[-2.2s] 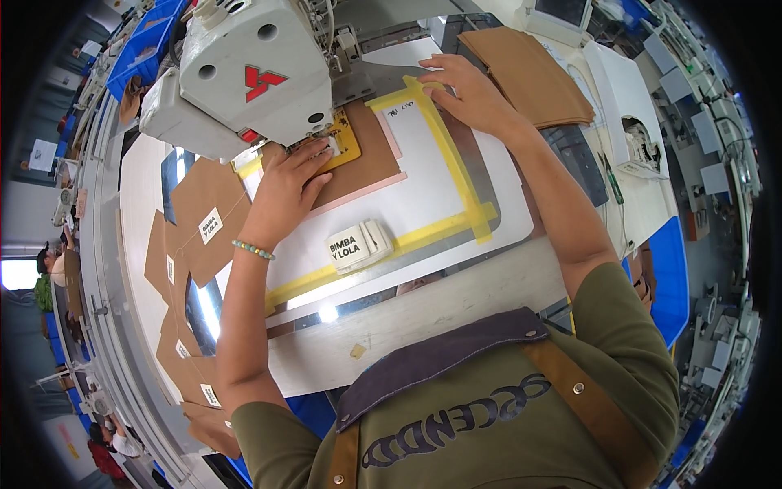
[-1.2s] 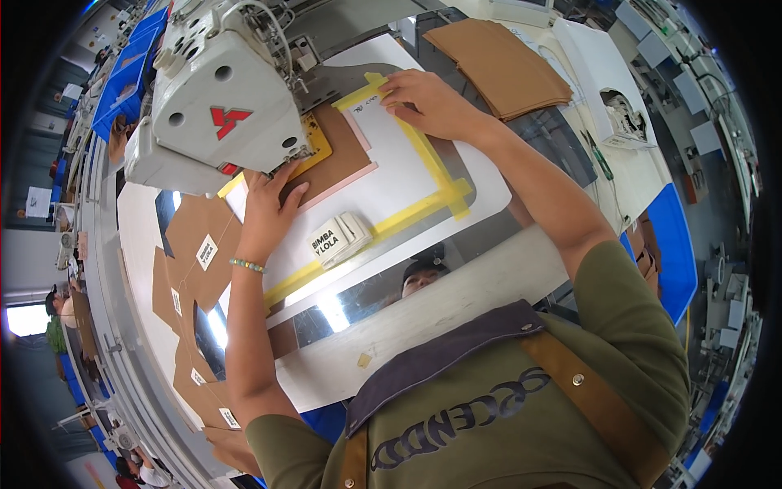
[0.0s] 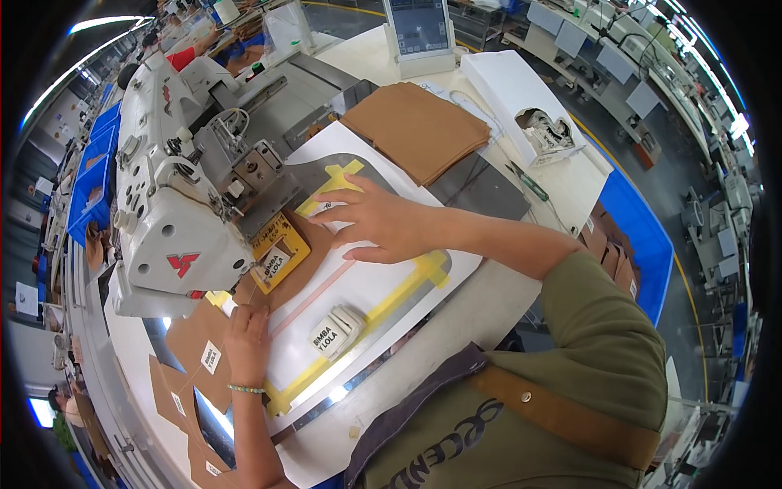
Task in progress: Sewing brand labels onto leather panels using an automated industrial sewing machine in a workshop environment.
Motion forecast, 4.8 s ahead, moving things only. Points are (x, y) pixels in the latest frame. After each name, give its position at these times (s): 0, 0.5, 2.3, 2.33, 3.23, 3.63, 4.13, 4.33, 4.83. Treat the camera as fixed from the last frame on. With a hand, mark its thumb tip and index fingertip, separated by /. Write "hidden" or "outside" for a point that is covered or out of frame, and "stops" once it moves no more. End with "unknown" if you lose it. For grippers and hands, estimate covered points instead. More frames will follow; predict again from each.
brown leather panel: (283, 263) (210, 343) stops
brown leather panel: (415, 130) (415, 130) (299, 237) (295, 240) (285, 271) stops
left hand: (262, 321)/(262, 312) (210, 399)/(204, 388) (304, 327)/(292, 296) (306, 326)/(293, 294) (279, 341)/(261, 314) (282, 344)/(269, 316) (283, 344)/(266, 313) (288, 346)/(273, 318) (286, 347)/(271, 319)
right hand: (353, 253)/(345, 246) (428, 187)/(419, 172) (309, 286)/(296, 279) (312, 280)/(297, 270) (368, 263)/(341, 236) (370, 275)/(340, 247) (374, 272)/(344, 249) stops

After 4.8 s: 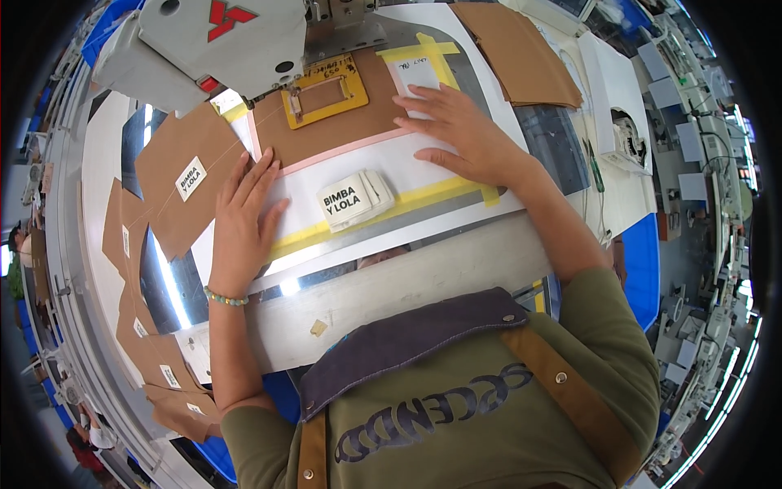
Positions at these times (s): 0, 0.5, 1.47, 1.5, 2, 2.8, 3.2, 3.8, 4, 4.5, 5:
white BIMBA Y LOLA label: (342, 199) (341, 199) (348, 194) (349, 194) (331, 145) (320, 96) (321, 95) (318, 97) (319, 99) (318, 99) (317, 92)
left hand: (277, 201)/(274, 162) (339, 234)/(324, 179) (297, 188)/(298, 151) unknown
right hand: (418, 157)/(397, 123) (364, 215)/(348, 185) (368, 200)/(360, 175) (369, 201)/(362, 176) (349, 165)/(357, 145) (354, 119)/(347, 99) (351, 129)/(345, 100) (334, 125)/(320, 107) (332, 126)/(316, 109) (329, 132)/(316, 110) (323, 116)/(310, 96)

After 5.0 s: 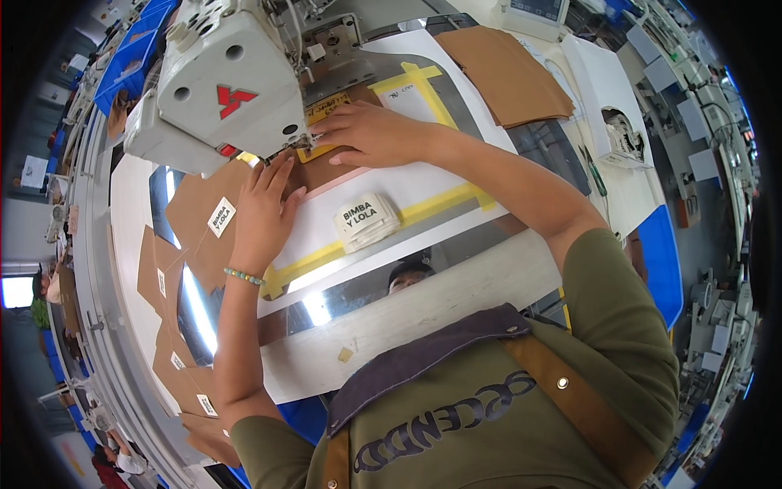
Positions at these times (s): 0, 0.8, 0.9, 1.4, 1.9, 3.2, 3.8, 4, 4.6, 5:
brown leather panel: (328, 149) (328, 149) (328, 149) (328, 149) (328, 149) (315, 156) (293, 178) (211, 208) stops
brown leather panel: (505, 76) (505, 76) (505, 76) (505, 76) (505, 76) (504, 72) (504, 73) (498, 68) (337, 160) (336, 153)
white BIMBA Y LOLA label: (326, 143) (324, 133) (324, 133) (324, 133) (324, 133) (297, 146) (285, 177) (213, 209) stops
left hand: (296, 192)/(288, 159) (314, 187)/(302, 151) (314, 187)/(305, 151) (316, 191)/(309, 162) (312, 191)/(311, 162) (270, 199)/(266, 171) (245, 215)/(245, 214) (196, 245)/(196, 243) (291, 231)/(290, 195) (304, 227)/(301, 189)
right hand: (335, 162)/(321, 145) (418, 71)/(411, 64) (422, 67)/(416, 61) (421, 69)/(414, 64) (418, 70)/(413, 64) (503, 115)/(506, 100) (520, 85)/(518, 83) (475, 90)/(475, 81) (324, 183)/(326, 166) (412, 177)/(391, 151)

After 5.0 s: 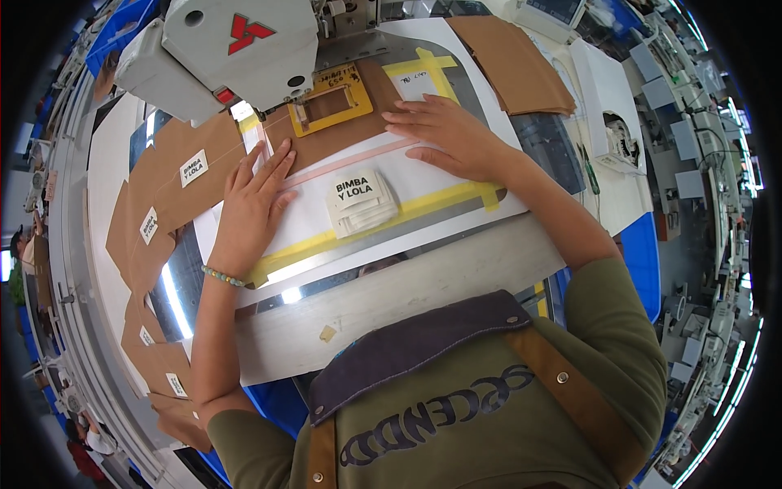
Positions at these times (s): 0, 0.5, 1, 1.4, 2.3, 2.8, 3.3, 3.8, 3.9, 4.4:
white BIMBA Y LOLA label: (354, 189) (354, 189) (354, 189) (354, 189) (354, 188) (355, 192) (330, 109) stops
left hand: (290, 194)/(290, 153) (287, 207)/(286, 163) (292, 211)/(286, 164) (289, 215)/(289, 172) (285, 210)/(284, 171) (286, 204)/(288, 163) (314, 172)/(317, 129) (323, 163)/(321, 121) (322, 162)/(320, 120) (294, 162)/(288, 124)
right hand: (411, 151)/(391, 123) (421, 158)/(403, 121) (420, 165)/(399, 133) (424, 167)/(399, 135) (372, 201)/(361, 171) (367, 209)/(360, 180) (337, 122)/(333, 105) (357, 138)/(352, 109) (350, 137)/(342, 108) (339, 145)/(326, 121)

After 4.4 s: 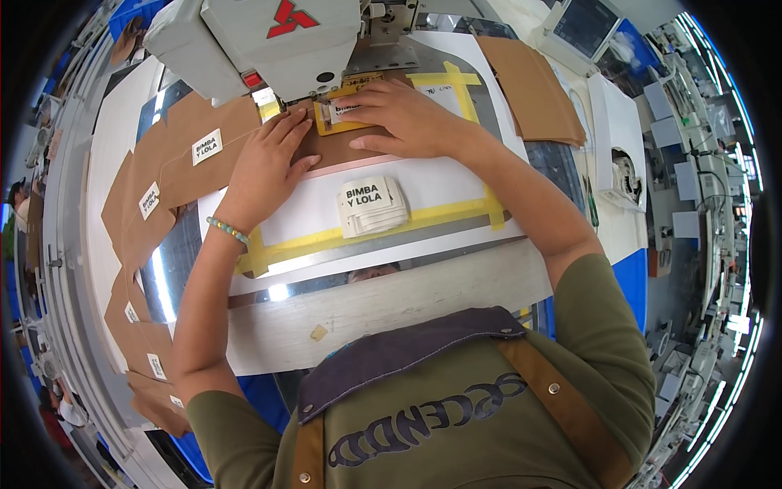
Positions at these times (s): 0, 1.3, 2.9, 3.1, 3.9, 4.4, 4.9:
brown leather panel: (354, 125) (354, 125) (354, 125) (354, 125) (354, 125) (354, 125) (268, 129)
white BIMBA Y LOLA label: (349, 111) (320, 108) (320, 108) (320, 108) (320, 108) (348, 111) (269, 125)
stack of white brand labels: (373, 205) (373, 205) (373, 205) (373, 205) (373, 205) (366, 210) (361, 228)
left hand: (308, 158)/(307, 118) (304, 151)/(305, 118) (317, 145)/(328, 122) (316, 139)/(326, 115) (275, 153)/(271, 119) (305, 150)/(305, 127) (236, 153)/(238, 147)
right hand: (355, 147)/(344, 121) (381, 128)/(372, 104) (434, 88)/(428, 80) (434, 88)/(428, 79) (393, 163)/(369, 143) (394, 200)/(355, 181) (390, 236)/(369, 216)

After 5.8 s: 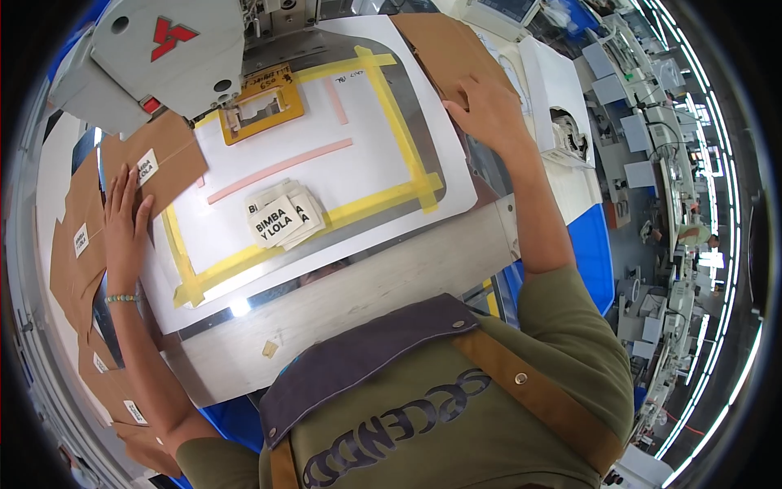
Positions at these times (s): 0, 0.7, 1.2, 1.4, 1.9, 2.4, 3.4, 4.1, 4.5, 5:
brown leather panel: (452, 57) (450, 59) (450, 60) (449, 60) (449, 59) (443, 58) (303, 101) (325, 97) (333, 92) (437, 66)
brown leather panel: hidden hidden hidden hidden hidden hidden (306, 104) (320, 102) (318, 99) (258, 124)
left hand: (142, 197)/(130, 169) (142, 199)/(133, 170) (161, 205)/(157, 175) unknown
right hand: (452, 101)/(460, 88) (471, 93)/(465, 95) (470, 96)/(463, 100) (464, 104)/(463, 98) (463, 104)/(463, 97) (464, 96)/(464, 96) (315, 101)/(307, 91) (382, 83)/(388, 55) (374, 72)/(375, 69) (473, 61)/(476, 49)

